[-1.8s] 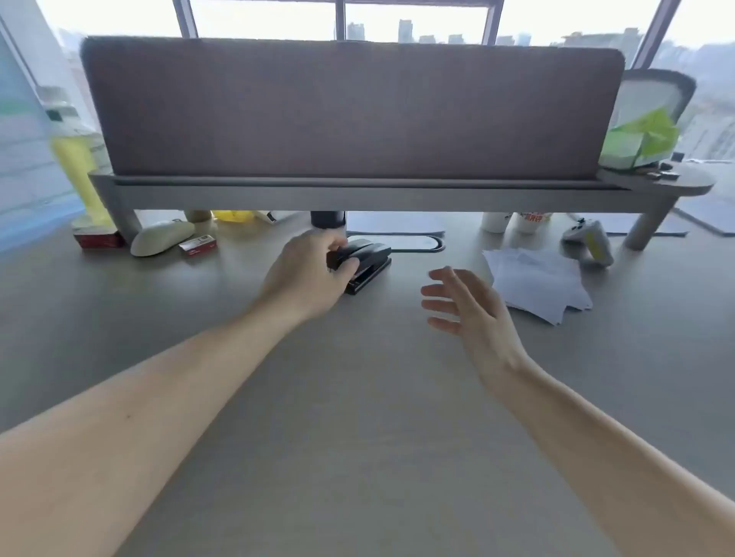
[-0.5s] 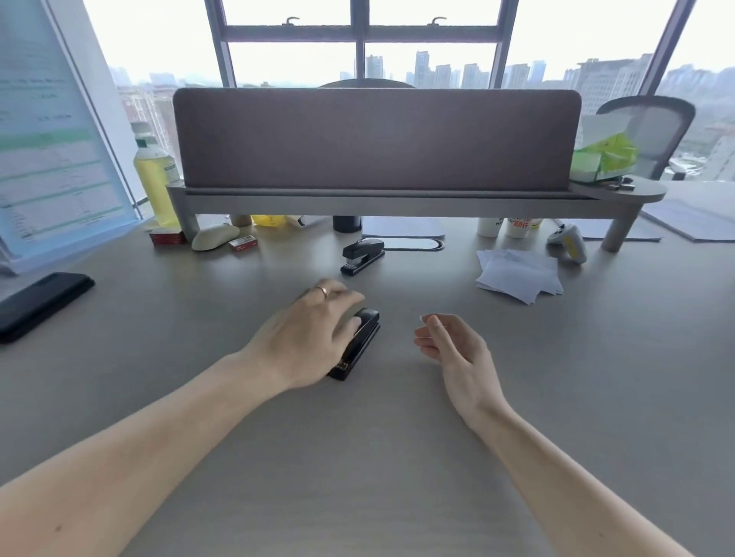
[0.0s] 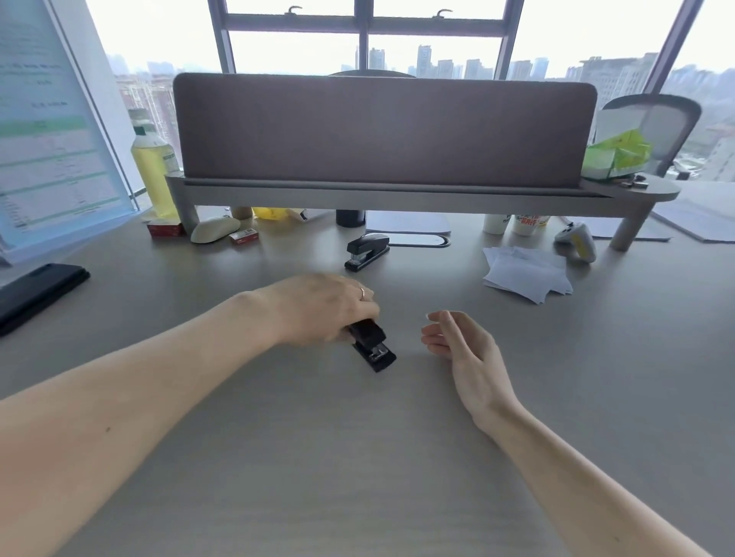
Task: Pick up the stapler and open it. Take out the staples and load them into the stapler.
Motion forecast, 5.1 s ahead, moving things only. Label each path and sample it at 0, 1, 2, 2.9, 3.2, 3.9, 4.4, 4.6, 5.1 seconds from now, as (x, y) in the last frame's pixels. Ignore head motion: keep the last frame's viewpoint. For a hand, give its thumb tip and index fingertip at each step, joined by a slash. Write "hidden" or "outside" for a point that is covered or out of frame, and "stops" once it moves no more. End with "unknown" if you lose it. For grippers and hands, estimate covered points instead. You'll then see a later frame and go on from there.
large black stapler: (367, 339) (365, 360) (336, 362) (342, 362) stops
small red and white staple box: (243, 237) (243, 237) (243, 237) hidden hidden (272, 239) (366, 300) (388, 324) (387, 328)
left hand: (354, 333)/(362, 323) (376, 319)/(373, 305) (266, 306)/(264, 323) (264, 251)/(255, 239) (263, 245)/(248, 233) (267, 245)/(262, 236) (363, 307)/(366, 287) (384, 329)/(387, 308) (380, 337)/(380, 321)
right hand: (445, 314)/(426, 324) (400, 369)/(405, 346) (401, 355)/(403, 334) (408, 276)/(390, 285) (405, 277)/(388, 286) (404, 276)/(388, 288) (422, 298)/(405, 305) (437, 305)/(420, 314) (418, 321)/(404, 311)

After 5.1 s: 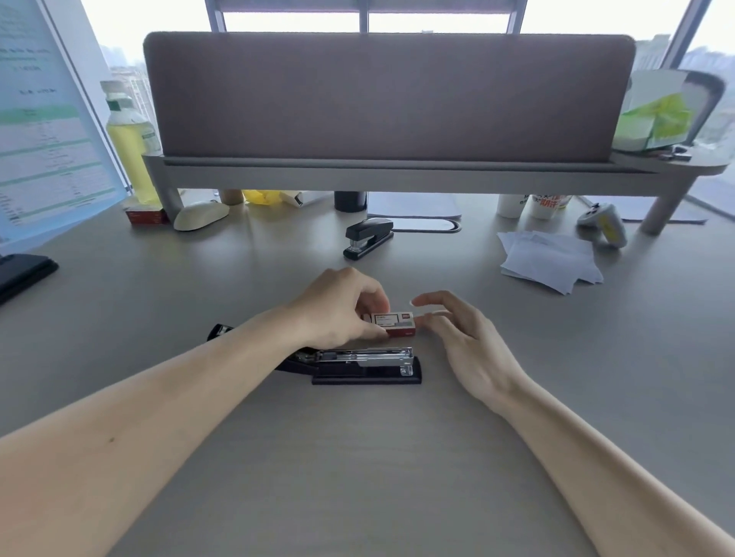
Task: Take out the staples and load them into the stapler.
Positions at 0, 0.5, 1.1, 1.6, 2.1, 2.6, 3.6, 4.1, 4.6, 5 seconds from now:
large black stapler: (345, 366) (345, 366) (345, 366) (345, 366) (345, 366) (345, 366) (353, 371) (356, 371) (359, 370) (365, 370)
short strip of metal staples: hidden hidden hidden hidden (359, 297) (399, 288) (386, 339) (386, 347) stops
left hand: (384, 334)/(384, 317) (363, 336)/(367, 311) (344, 324)/(352, 319) (358, 328)/(356, 320) (355, 293)/(349, 292) (389, 282)/(389, 272) (378, 343)/(382, 337) (377, 346)/(381, 345) (383, 346)/(387, 345) (384, 352)/(389, 348)
right hand: (428, 315)/(412, 304) (405, 332)/(398, 315) (407, 333)/(401, 318) (402, 333)/(399, 316) (403, 332)/(398, 305) (400, 307)/(404, 289) (391, 374)/(390, 330) (395, 371)/(393, 332) (396, 370)/(394, 337) (396, 370)/(393, 341)

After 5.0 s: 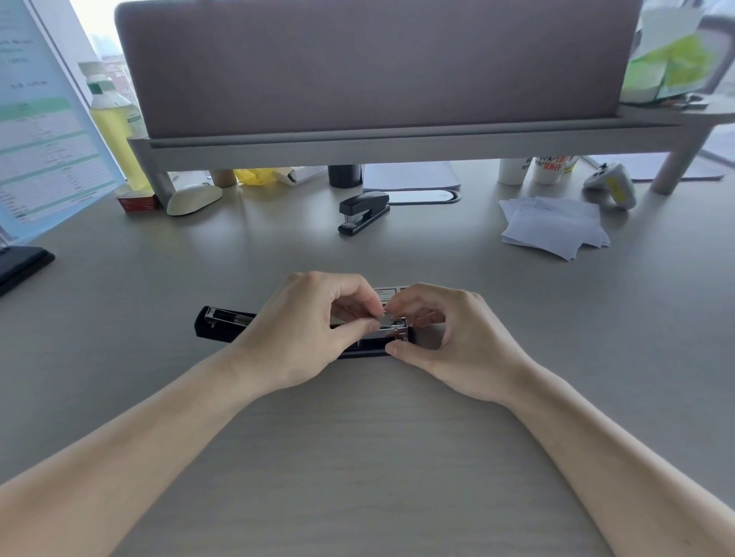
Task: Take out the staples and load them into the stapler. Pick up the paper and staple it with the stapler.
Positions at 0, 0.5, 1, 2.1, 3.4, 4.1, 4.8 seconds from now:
large black stapler: (361, 345) (360, 344) (361, 345) (366, 332) (386, 327) (391, 329) (398, 329)
left hand: (376, 325)/(381, 320) (373, 323)/(378, 320) (374, 326)/(378, 323) (383, 339)/(381, 327) (396, 272)/(358, 319) (376, 290)/(366, 321) (386, 293)/(363, 329)
right hand: (391, 343)/(388, 314) (391, 345)/(389, 315) (391, 345)/(389, 315) (395, 348)/(390, 314) (392, 349)/(398, 272) (482, 244)/(466, 243) (546, 232)/(548, 244)

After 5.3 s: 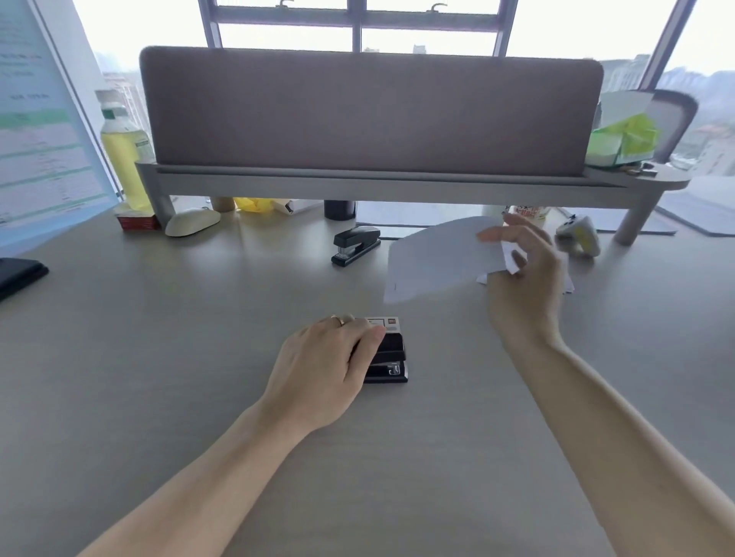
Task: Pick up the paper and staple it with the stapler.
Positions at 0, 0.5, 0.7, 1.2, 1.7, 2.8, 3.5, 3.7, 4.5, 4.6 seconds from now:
large black stapler: (385, 357) (386, 359) (385, 359) (385, 361) (405, 361) (424, 378) (435, 383) stops
small white sheet of paper: (448, 257) (420, 259) (475, 297) (472, 367) (477, 377) (518, 383) stops
left hand: (374, 326)/(356, 356) (372, 327)/(354, 360) (373, 327)/(356, 359) (375, 327)/(352, 361) (399, 330)/(379, 359) (467, 307)/(440, 340) (466, 323)/(444, 338) (462, 320)/(443, 334) (455, 312)/(449, 337) (452, 317)/(452, 335)
right hand: (499, 277)/(476, 239) (498, 268)/(467, 255) (470, 304)/(486, 287) (494, 370)/(476, 348) (503, 362)/(489, 347) (552, 375)/(527, 364) stops

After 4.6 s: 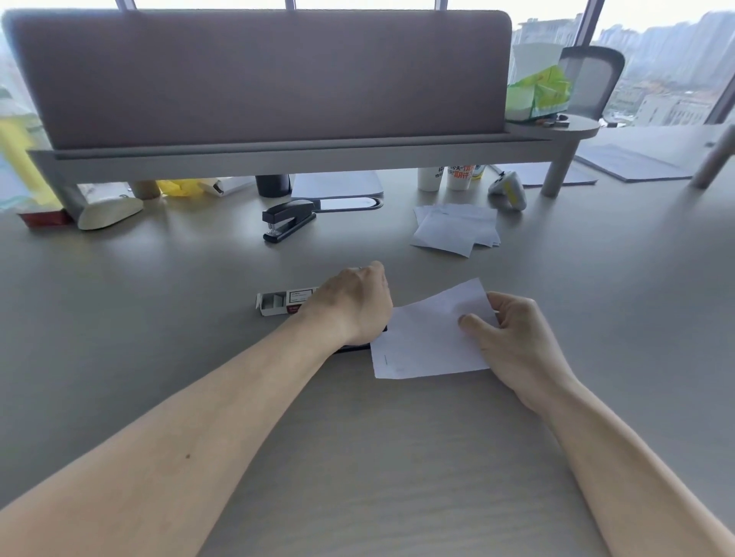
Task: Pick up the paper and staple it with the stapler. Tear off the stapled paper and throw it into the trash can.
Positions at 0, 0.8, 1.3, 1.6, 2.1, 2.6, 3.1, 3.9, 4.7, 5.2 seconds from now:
large black stapler: (354, 347) (354, 349) (355, 348) (358, 349) (311, 344) stops
small white sheet of paper: (432, 334) (433, 335) (429, 334) (430, 335) (430, 334) (454, 332) (538, 367) (528, 419) (497, 386) (503, 375)
left hand: (376, 279)/(377, 297) (379, 278)/(371, 280) (380, 280)/(381, 267) (379, 282)/(376, 274) (375, 237)/(380, 263) (371, 271)/(373, 282) (489, 310)/(485, 324) (503, 346)/(520, 354) (467, 342)/(492, 349) (481, 338)/(498, 342)
right hand: (471, 325)/(447, 317) (469, 324)/(447, 318) (465, 315)/(449, 310) (465, 316)/(447, 310) (467, 317)/(450, 312) (496, 319)/(479, 315) (609, 345)/(648, 315) (562, 353)/(562, 357) (546, 349)/(554, 357) (535, 342)/(548, 343)

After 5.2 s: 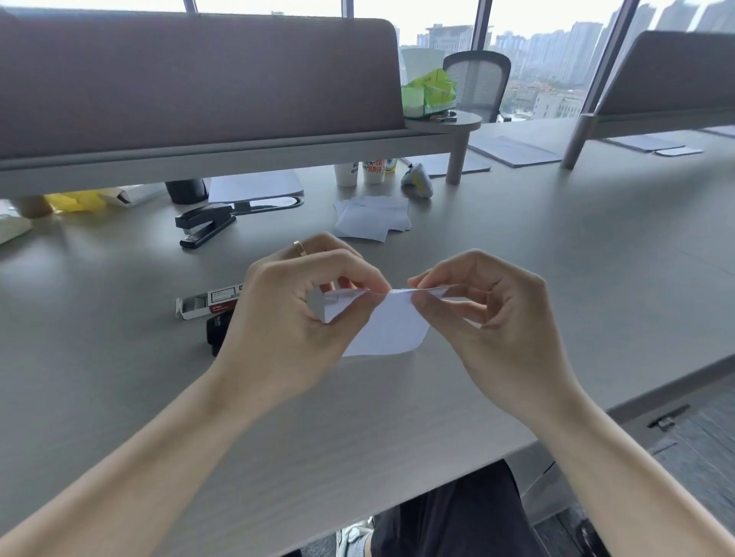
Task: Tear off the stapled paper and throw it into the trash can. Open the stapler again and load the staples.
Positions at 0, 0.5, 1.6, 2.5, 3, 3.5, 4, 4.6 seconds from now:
large black stapler: (217, 332) (217, 332) (217, 332) (217, 332) (217, 332) (217, 332) (217, 332) (241, 320)
small white sheet of paper: (386, 322) (386, 322) outside outside outside outside hidden hidden
left hand: (373, 298)/(383, 297) (392, 280)/(396, 286) outside outside outside outside (323, 181)/(327, 175) (257, 300)/(249, 293)
right hand: (416, 295)/(421, 292) (405, 288)/(407, 284) outside outside outside outside (410, 161)/(398, 211) (299, 239)/(289, 276)

